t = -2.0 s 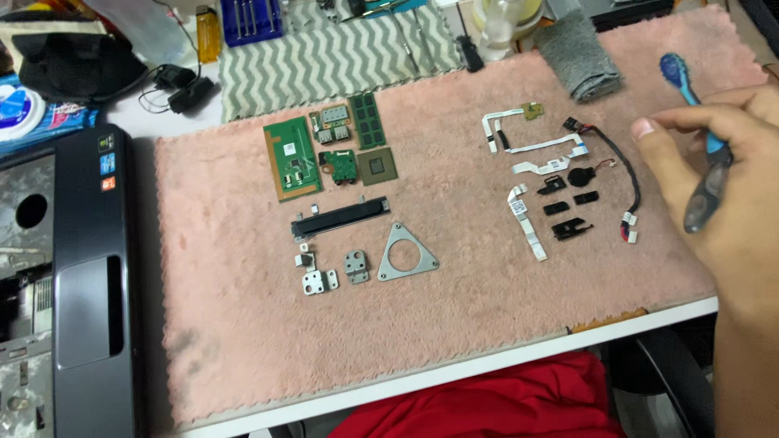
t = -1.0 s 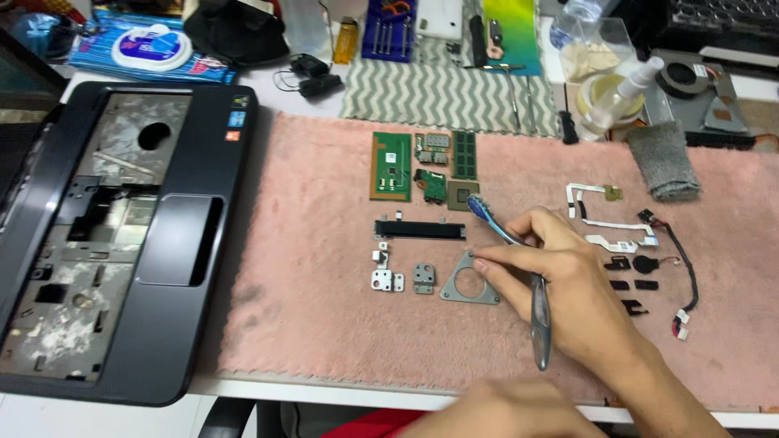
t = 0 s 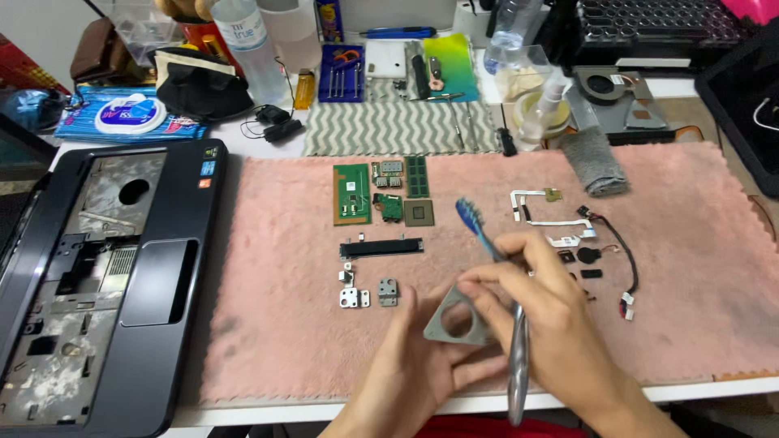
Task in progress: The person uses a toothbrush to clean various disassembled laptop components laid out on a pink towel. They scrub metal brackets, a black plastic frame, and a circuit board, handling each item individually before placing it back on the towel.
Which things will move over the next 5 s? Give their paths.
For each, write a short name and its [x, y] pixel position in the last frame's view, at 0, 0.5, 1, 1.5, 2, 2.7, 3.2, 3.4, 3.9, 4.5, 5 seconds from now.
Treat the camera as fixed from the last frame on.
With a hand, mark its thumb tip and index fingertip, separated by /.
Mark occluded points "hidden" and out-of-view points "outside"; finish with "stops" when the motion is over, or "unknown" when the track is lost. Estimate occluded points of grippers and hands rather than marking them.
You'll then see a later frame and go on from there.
blue and grey toothbrush: [516, 298] [575, 337] [552, 354] [556, 351] [552, 338] [569, 325] [579, 302] [574, 306] [567, 313] [592, 305] [586, 312]
triangular metal bracket: [456, 320] [441, 320] [430, 332] [447, 322] [440, 313] [437, 320] [431, 323] [443, 332] [446, 333] stops
left hand: [411, 284]/[478, 269] [417, 296]/[470, 282] [384, 307]/[459, 289] [409, 319]/[455, 293] [402, 308]/[453, 287] [405, 314]/[455, 298] [393, 313]/[455, 296] [408, 321]/[471, 298] [411, 315]/[471, 303] [415, 308]/[483, 313] [414, 306]/[484, 315]
right hand: [469, 290]/[469, 273] [520, 295]/[510, 274] [488, 333]/[482, 317] [490, 321]/[489, 314] [492, 310]/[490, 309] [500, 307]/[501, 303] [509, 299]/[509, 300] [503, 307]/[500, 307] [497, 314]/[492, 314] [523, 312]/[516, 307] [517, 325]/[509, 320]

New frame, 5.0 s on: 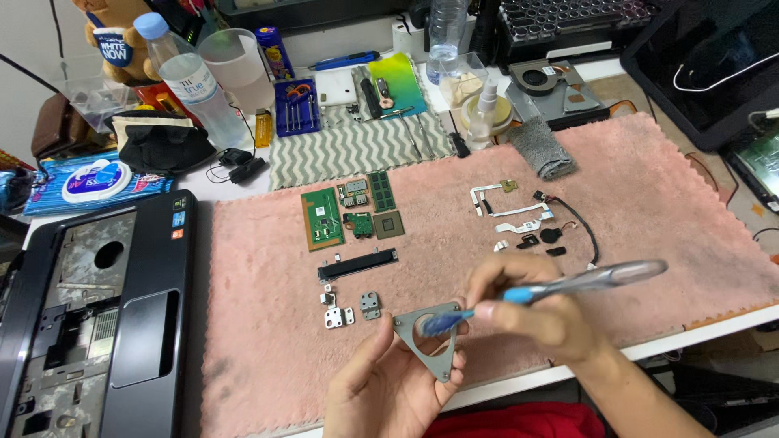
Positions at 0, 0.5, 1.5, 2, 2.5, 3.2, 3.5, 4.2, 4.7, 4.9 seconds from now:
blue and grey toothbrush: [540, 290] [540, 288] [565, 277] [541, 282] [515, 309] [488, 331] [483, 332] [493, 324] [504, 323] [493, 328]
triangular metal bracket: [431, 335] [438, 340] [440, 346] [421, 319] [390, 301] [361, 302] [363, 303] [371, 292] [391, 295] [395, 297]
left hand: [388, 315]/[455, 311] [395, 321]/[465, 316] [400, 326]/[453, 325] [389, 333]/[415, 286] [371, 320]/[377, 271] [363, 330]/[336, 282] [378, 328]/[335, 286] [389, 321]/[341, 281] [400, 320]/[368, 280] [404, 319]/[375, 284]
right hand: [482, 314]/[476, 311] [481, 316]/[476, 315] [509, 300]/[503, 300] [479, 293]/[479, 297] [454, 310]/[453, 311] [432, 321]/[437, 325] [429, 322]/[437, 332] [443, 319]/[448, 327] [451, 317]/[459, 327] [439, 319]/[451, 332]

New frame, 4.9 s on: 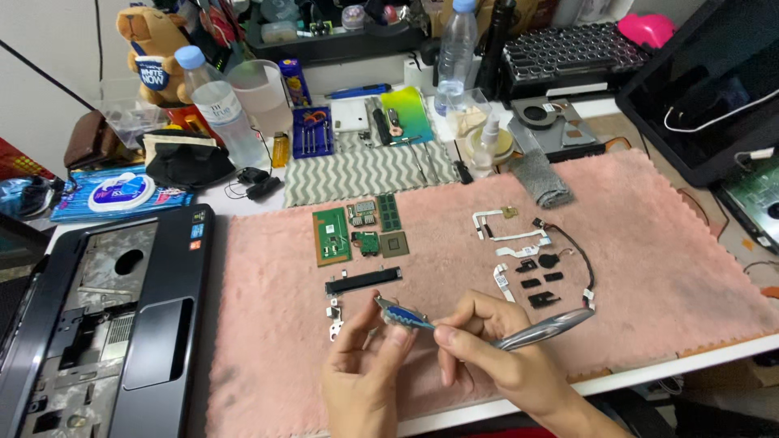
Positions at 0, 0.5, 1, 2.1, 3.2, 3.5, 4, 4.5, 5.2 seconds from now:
blue and grey toothbrush: [489, 343] [490, 342] [502, 335] [589, 296] [570, 328] [559, 354] [554, 363] [558, 331] [544, 325]
triangular metal bracket: [397, 313] [405, 325] [412, 333] [409, 336] [449, 348] [453, 357] stops
left hand: [405, 334]/[379, 300] [415, 342]/[402, 309] [387, 333]/[423, 313] [383, 325]/[418, 327] [438, 382]/[441, 307] [445, 408]/[444, 313] [452, 409]/[441, 316] [447, 408]/[444, 322] [419, 379]/[448, 331]
right hand: [438, 333]/[450, 345] [438, 332]/[442, 341] [448, 324]/[453, 327] [546, 288]/[547, 281] [510, 319]/[509, 313] [496, 348]/[493, 339] [489, 361]/[488, 348] [493, 331]/[496, 327] [485, 327]/[494, 334]

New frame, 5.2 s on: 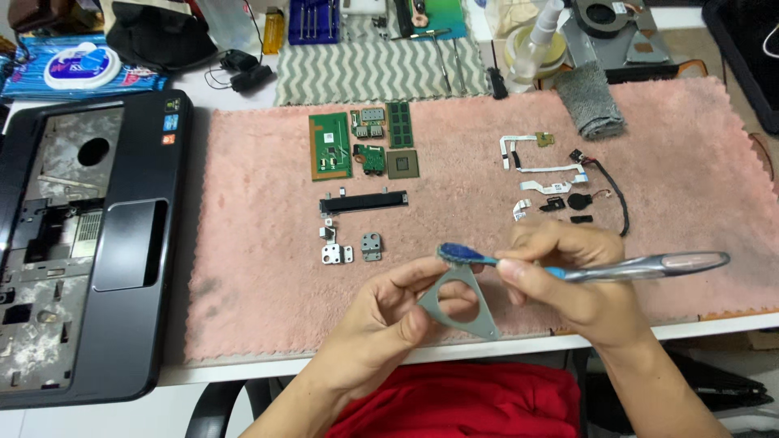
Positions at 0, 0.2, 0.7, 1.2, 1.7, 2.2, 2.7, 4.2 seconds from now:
blue and grey toothbrush: [575, 275] [578, 278] [587, 299] [586, 298] [591, 290] [550, 315] [552, 308] [636, 262]
triangular metal bracket: [458, 302] [452, 302] [438, 302] [433, 284] [425, 268] [403, 263] [428, 276] [423, 298]
left hand: [419, 319]/[456, 267] [409, 310]/[470, 267] [383, 294]/[472, 264] [382, 293]/[454, 244] [423, 321]/[406, 234] [431, 322]/[364, 247] [444, 349]/[392, 259] [362, 271]/[464, 278]
right hand: [502, 268]/[511, 277] [502, 271]/[511, 277] [514, 309]/[521, 310] [512, 309]/[537, 319] [514, 271]/[527, 280] [479, 300]/[479, 300] [486, 313]/[489, 313] [570, 257]/[569, 249]

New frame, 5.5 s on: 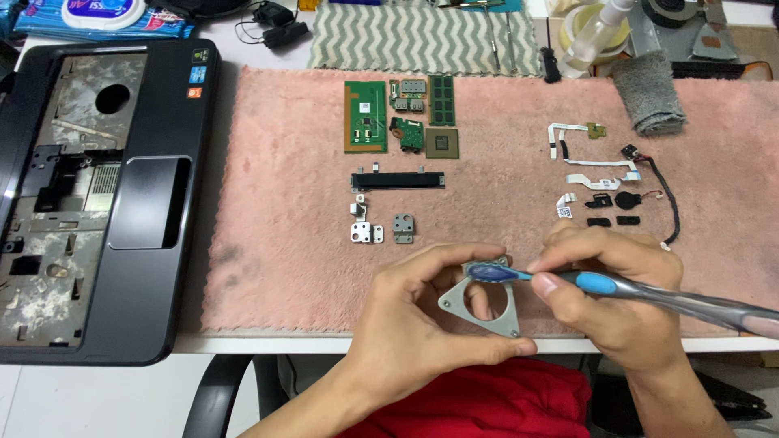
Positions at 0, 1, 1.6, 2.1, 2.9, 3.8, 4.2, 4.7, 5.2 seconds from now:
blue and grey toothbrush: [623, 288] [655, 278] [621, 307] [579, 319] [579, 304] [714, 256] [717, 267] [721, 271] [713, 273]
triangular metal bracket: [483, 301] [501, 326] [487, 301] [469, 287] [475, 302] [455, 274] [538, 243] [544, 235] [544, 241]
left hand: [527, 348]/[506, 256] [540, 381]/[525, 287] [521, 351]/[504, 257] [500, 323]/[486, 250] [511, 342]/[496, 257] [496, 315]/[464, 235] [582, 280]/[523, 216] [556, 268]/[556, 196] [555, 260]/[554, 208]
right hand: [535, 275]/[539, 270] [567, 294]/[564, 286] [525, 299]/[537, 293] [483, 320]/[492, 314] [489, 305]/[489, 296] [630, 245]/[634, 239] [630, 237]/[635, 234] stops

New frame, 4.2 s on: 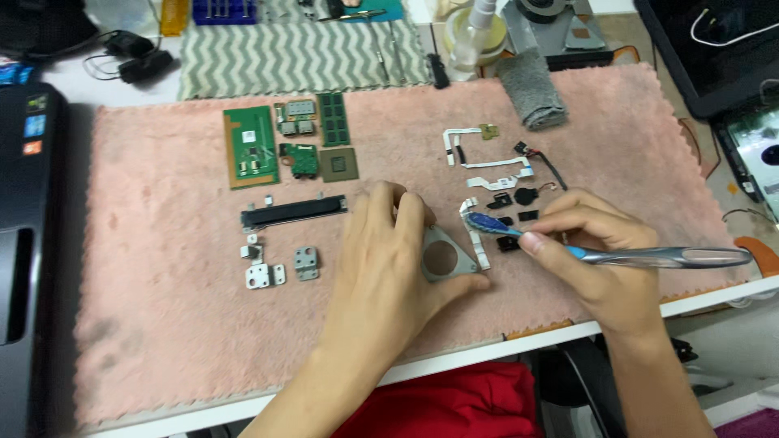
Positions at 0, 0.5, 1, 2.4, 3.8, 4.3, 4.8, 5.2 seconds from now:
blue and grey toothbrush: [599, 257] [605, 258] [599, 261] [585, 303] [489, 299] [495, 274] [497, 257] [474, 282]
small grey metal hinge bracket: [307, 263] [307, 263] [307, 263] [307, 263] [375, 285] [387, 303] [367, 281] [361, 275]
left hand: [488, 287]/[418, 234] [461, 281]/[451, 207] [457, 273]/[449, 219] [287, 294]/[272, 251] [362, 320]/[359, 269] [377, 331]/[370, 266] [357, 306]/[359, 261] [351, 305]/[348, 254]
right hand: [524, 237]/[527, 234] [531, 232]/[536, 232] [526, 235]/[532, 233] [513, 289]/[523, 284] [414, 295]/[418, 292] [410, 288]/[415, 293] [416, 264]/[419, 265] [389, 284]/[389, 280]

